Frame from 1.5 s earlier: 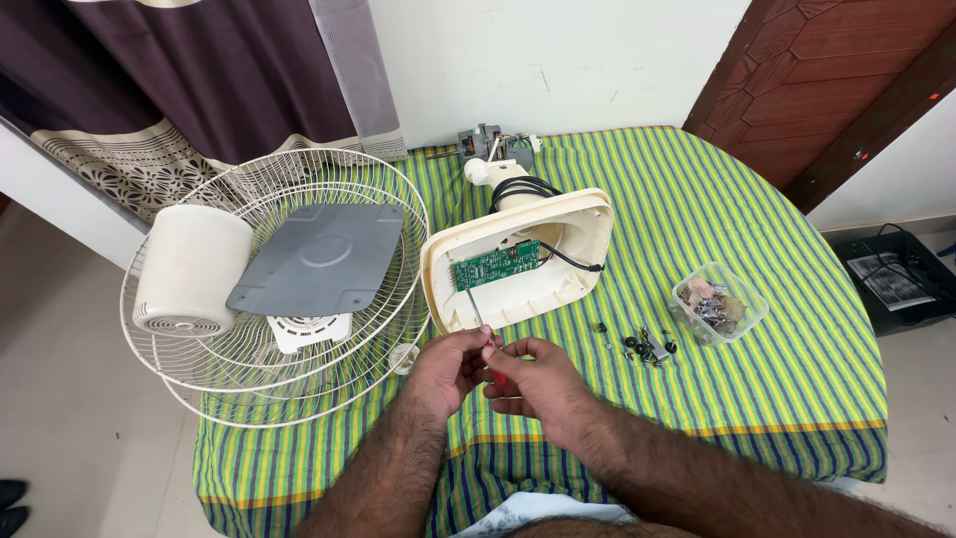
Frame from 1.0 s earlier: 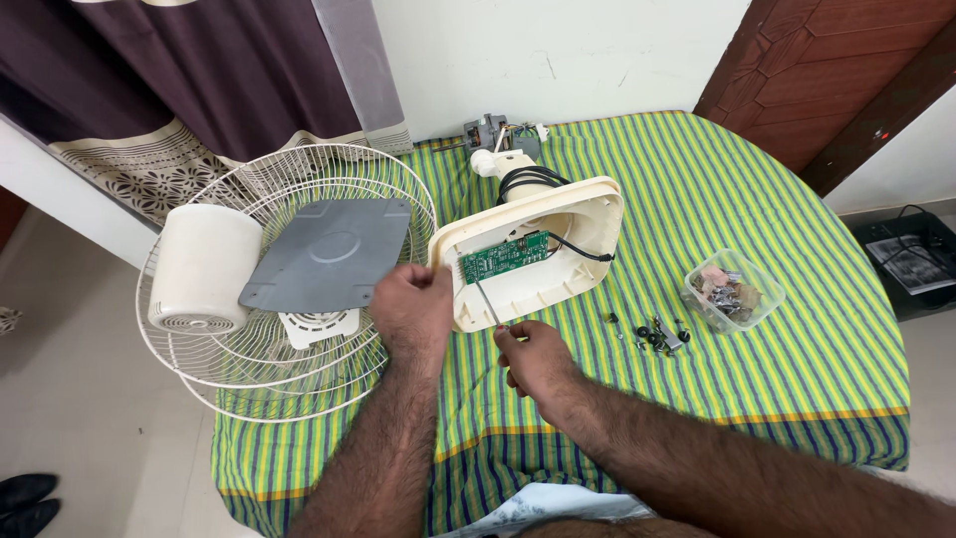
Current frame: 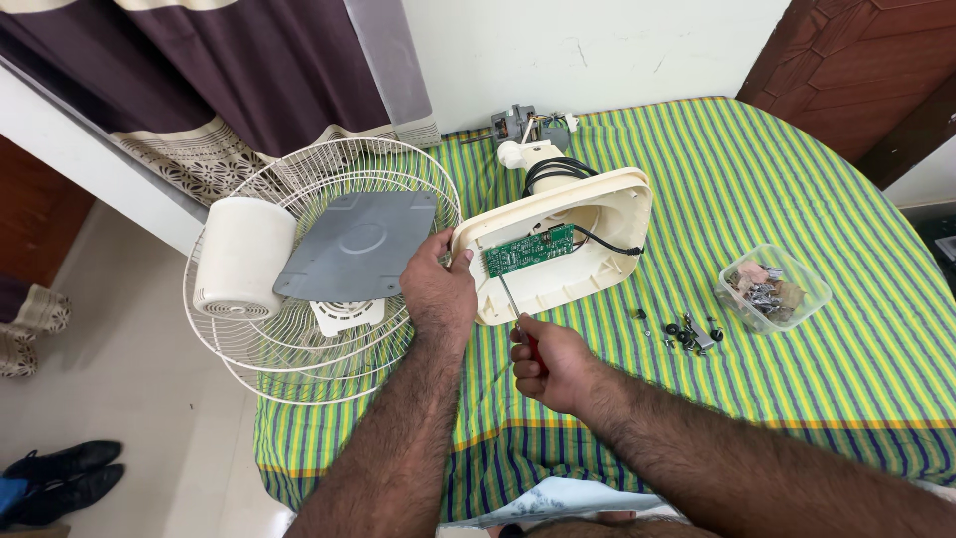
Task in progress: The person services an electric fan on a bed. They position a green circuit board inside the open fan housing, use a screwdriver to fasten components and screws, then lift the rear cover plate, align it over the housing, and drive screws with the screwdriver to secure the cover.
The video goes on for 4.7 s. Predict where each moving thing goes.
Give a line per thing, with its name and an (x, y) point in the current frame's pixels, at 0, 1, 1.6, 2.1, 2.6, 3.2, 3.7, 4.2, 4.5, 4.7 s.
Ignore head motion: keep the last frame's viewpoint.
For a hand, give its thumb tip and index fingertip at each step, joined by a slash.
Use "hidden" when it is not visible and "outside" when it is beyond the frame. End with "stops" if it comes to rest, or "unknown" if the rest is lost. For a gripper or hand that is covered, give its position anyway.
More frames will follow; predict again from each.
red-handled screwdriver: (521, 320) (691, 368) (664, 375) (604, 346) (574, 339) (580, 319) (581, 317) (548, 327) (539, 320) (537, 320)
small metal screw: hidden (610, 340) (598, 341) (565, 293) (532, 297) (535, 281) (531, 284) (510, 286) stops
left hand: (466, 256)/(453, 237) (605, 342)/(602, 337) (598, 343)/(598, 344) (558, 292)/(563, 291) (527, 292)/(532, 291) (530, 282)/(536, 278) (527, 283)/(536, 280) (507, 287)/(514, 288) stops
right hand: (525, 319)/(521, 337) (663, 359)/(670, 383) (643, 377)/(653, 410) (608, 348)/(606, 386) (580, 337)/(583, 379) (583, 319)/(593, 360) (587, 317)/(596, 353) (549, 328)/(552, 362) (539, 322)/(542, 354) (537, 322)/(541, 358)

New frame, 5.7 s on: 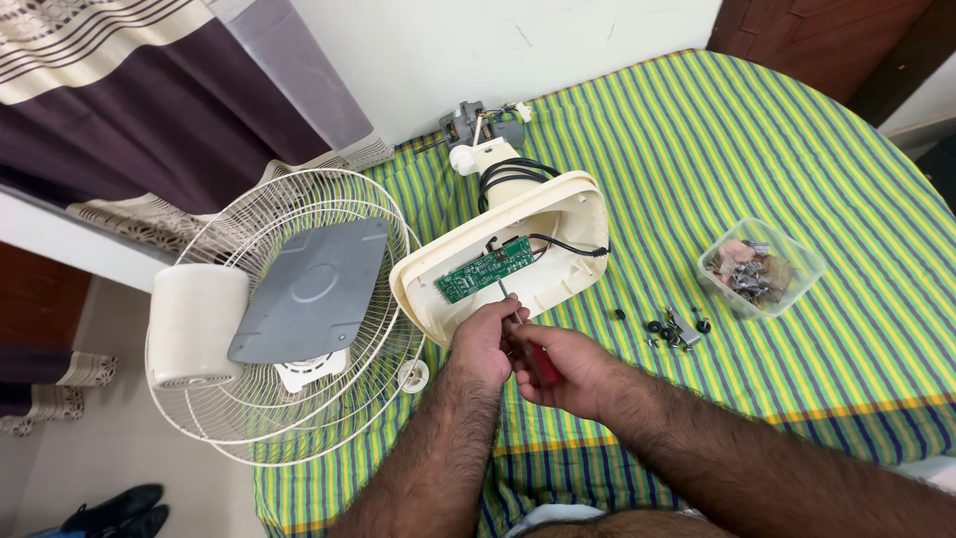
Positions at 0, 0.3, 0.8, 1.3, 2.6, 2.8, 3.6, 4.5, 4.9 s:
left hand: (509, 302)/(514, 304) (517, 294)/(513, 308) (527, 310)/(542, 313) (541, 304)/(533, 322) (517, 302)/(526, 320) (513, 316)/(527, 314) (522, 314)/(524, 318) (534, 316)/(528, 326) (531, 320)/(524, 329)
right hand: (518, 329)/(510, 344) (524, 343)/(529, 357) (548, 331)/(545, 327) (524, 345)/(547, 334) (529, 332)/(539, 336) (531, 331)/(537, 338) (525, 335)/(537, 340) (538, 332)/(544, 340) (535, 336)/(536, 345)

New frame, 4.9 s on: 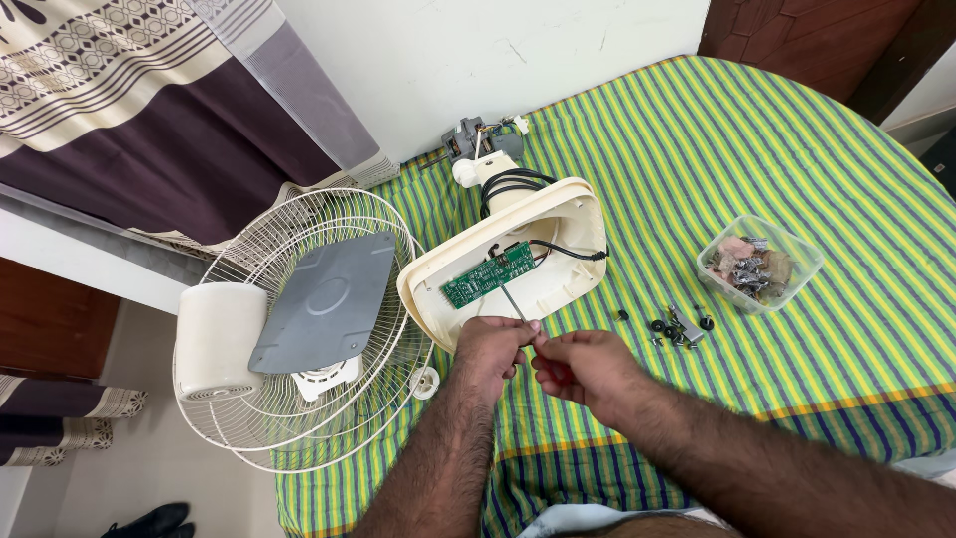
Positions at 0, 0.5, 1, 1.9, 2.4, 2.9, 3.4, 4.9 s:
red-handled screwdriver: (535, 333) (554, 349) (683, 360) (690, 365) (688, 358) (579, 338) (544, 346) (506, 334)
small metal screw: (657, 342) (657, 342) (657, 342) (650, 345) (591, 332) (536, 318) (482, 306) hidden
left hand: (539, 326)/(533, 335) (555, 348)/(548, 347) (608, 348)/(609, 341) (626, 351)/(625, 353) (591, 346)/(583, 347) (511, 304)/(511, 303) (467, 297)/(474, 294) (478, 298)/(468, 284)
right hand: (544, 341)/(545, 350) (553, 372)/(559, 371) (657, 372)/(669, 381) (661, 374)/(668, 381) (662, 364)/(672, 383) (560, 353)/(580, 366) (528, 356)/(559, 374) (506, 330)/(502, 348)

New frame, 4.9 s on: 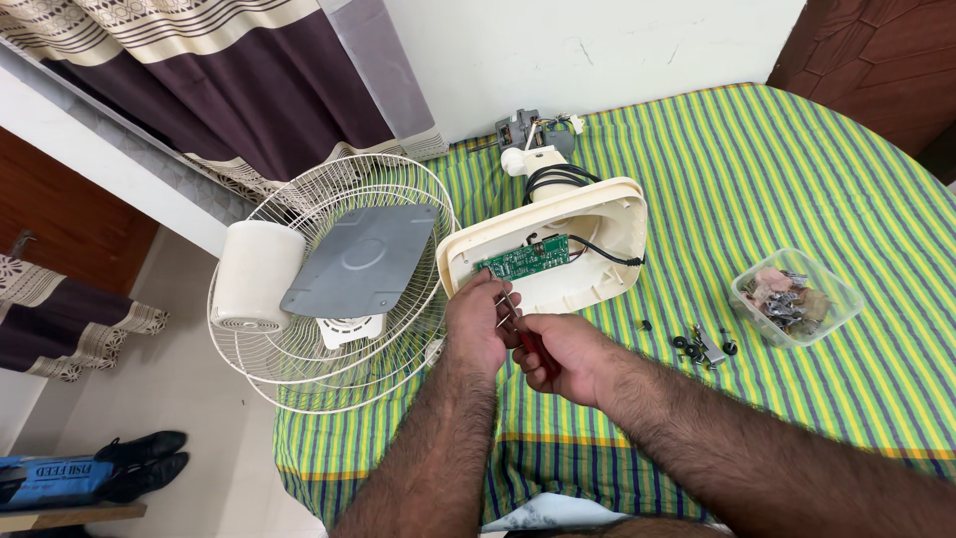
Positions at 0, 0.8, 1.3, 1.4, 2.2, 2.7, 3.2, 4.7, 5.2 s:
left hand: (499, 286)/(490, 271) (497, 292)/(515, 292) (510, 289)/(512, 292) (509, 284)/(505, 293) (511, 296)/(521, 298) (516, 290)/(517, 303) (519, 287)/(523, 310) (517, 299)/(538, 299) (540, 303)/(525, 312)

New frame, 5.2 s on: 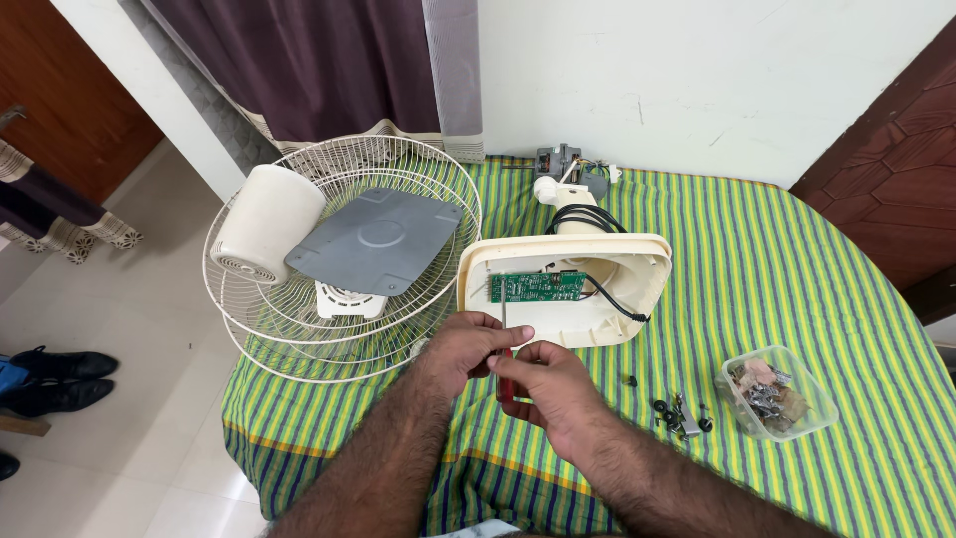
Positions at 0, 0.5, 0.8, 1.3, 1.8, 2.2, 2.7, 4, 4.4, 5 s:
red-handled screwdriver: (505, 338) (508, 334) (512, 338) (506, 342) (515, 336) (509, 341) (508, 343) (545, 332) stops
left hand: (528, 332)/(510, 336) (494, 301)/(488, 320) (485, 281)/(472, 286) (484, 277)/(465, 264) (483, 292)/(471, 276) (477, 290)/(465, 281) (472, 289)/(463, 277) stops
right hand: (496, 360)/(512, 365) (518, 346)/(508, 349) (521, 346)/(508, 346) (513, 345)/(494, 350) (514, 337)/(503, 360) (510, 339)/(503, 358) (508, 337)/(501, 357) (547, 335)/(533, 357) (551, 334)/(535, 357) (550, 331)/(542, 350)

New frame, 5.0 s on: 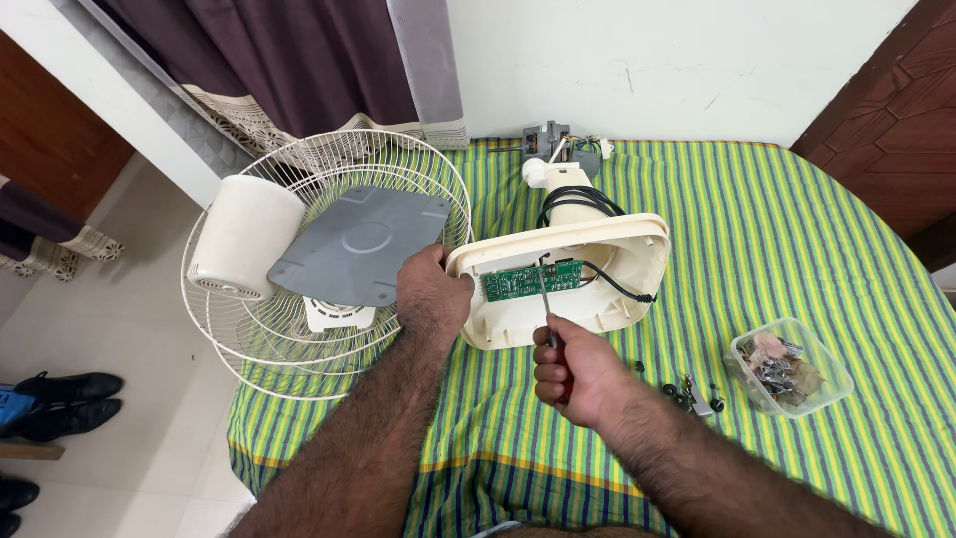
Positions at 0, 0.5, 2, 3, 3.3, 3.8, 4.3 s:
red-handled screwdriver: (550, 324) (554, 345) (532, 363) (516, 352) stops
right hand: (552, 318)/(545, 339) (557, 339)/(549, 362) (535, 354)/(523, 379) (521, 343)/(509, 368) stops

